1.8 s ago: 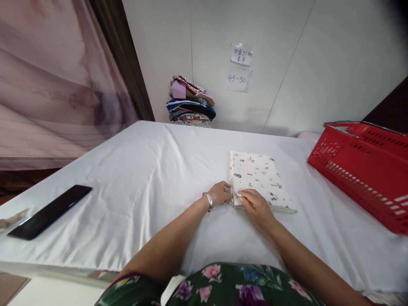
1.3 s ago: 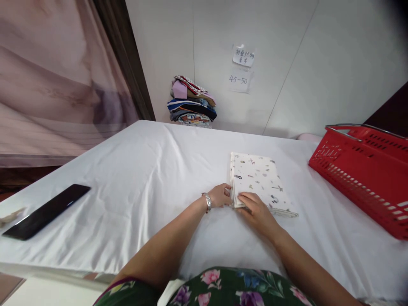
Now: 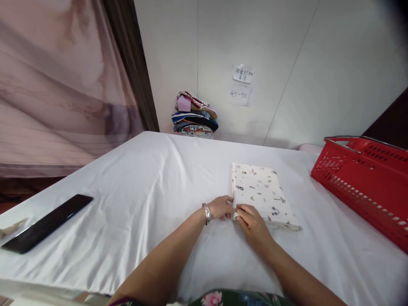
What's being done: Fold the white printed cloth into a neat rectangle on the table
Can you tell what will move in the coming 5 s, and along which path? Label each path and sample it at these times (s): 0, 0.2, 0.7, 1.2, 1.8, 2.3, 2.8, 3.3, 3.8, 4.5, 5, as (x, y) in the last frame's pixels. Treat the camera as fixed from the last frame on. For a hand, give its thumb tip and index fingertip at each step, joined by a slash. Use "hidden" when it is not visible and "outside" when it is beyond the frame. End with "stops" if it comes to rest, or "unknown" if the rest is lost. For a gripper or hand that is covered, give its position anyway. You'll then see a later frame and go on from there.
white printed cloth: (261, 194) (261, 194) (260, 195) (257, 197) (253, 198) (254, 198) (254, 197) (257, 190) stops
right hand: (240, 216)/(233, 213) (241, 217)/(233, 213) (241, 221)/(235, 210) (241, 170)/(238, 167) (236, 166)/(234, 165) (239, 165)/(235, 162) (232, 176)/(231, 172) (226, 184)/(227, 176) (225, 190)/(225, 181) (226, 192)/(225, 183) (229, 194)/(231, 185)

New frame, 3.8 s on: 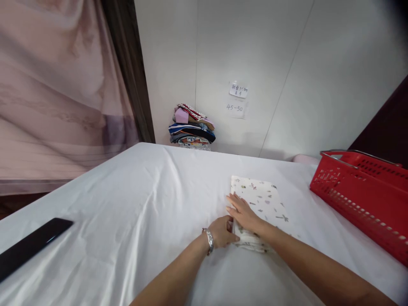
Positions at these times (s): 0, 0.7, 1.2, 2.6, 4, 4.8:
left hand: (238, 241)/(236, 226) (238, 240)/(235, 228) (238, 240)/(235, 228) (237, 239)/(236, 226) (238, 237)/(235, 218) (232, 221)/(249, 218)
right hand: (226, 208)/(225, 197) (227, 212)/(225, 200) (230, 213)/(232, 201) (233, 187)/(235, 180) (301, 236)/(294, 223) (292, 240)/(282, 223)

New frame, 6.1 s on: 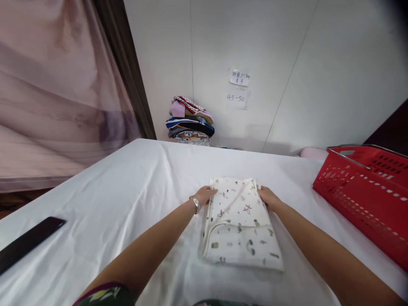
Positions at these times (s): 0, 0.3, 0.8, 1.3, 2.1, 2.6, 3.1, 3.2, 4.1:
left hand: (219, 190)/(215, 189) (228, 204)/(225, 189) (225, 207)/(228, 200) (218, 201)/(217, 197) (216, 200)/(215, 198) (217, 201)/(215, 197) (216, 201)/(215, 197) (216, 202)/(215, 198) (216, 200)/(213, 194)
right hand: (250, 190)/(250, 188) (253, 190)/(255, 172) (245, 180)/(241, 180) (233, 181)/(231, 177) (220, 179)/(219, 179) stops

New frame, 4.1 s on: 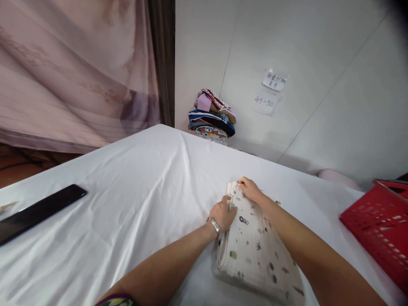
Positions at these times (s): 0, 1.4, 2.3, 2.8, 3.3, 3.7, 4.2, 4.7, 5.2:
left hand: (235, 207)/(230, 199) (236, 208)/(231, 208) (240, 233)/(225, 236) (235, 256)/(221, 265) (225, 269)/(209, 277) (226, 264)/(213, 280) (224, 262)/(210, 276) (231, 258)/(219, 267) (228, 244)/(218, 254)
right hand: (239, 184)/(239, 185) (239, 181)/(237, 179) (234, 184)/(230, 182) (234, 184)/(230, 182) (234, 184)/(229, 182) (235, 187)/(233, 182) (229, 191)/(228, 182) (233, 223)/(230, 207) (229, 222)/(227, 205)

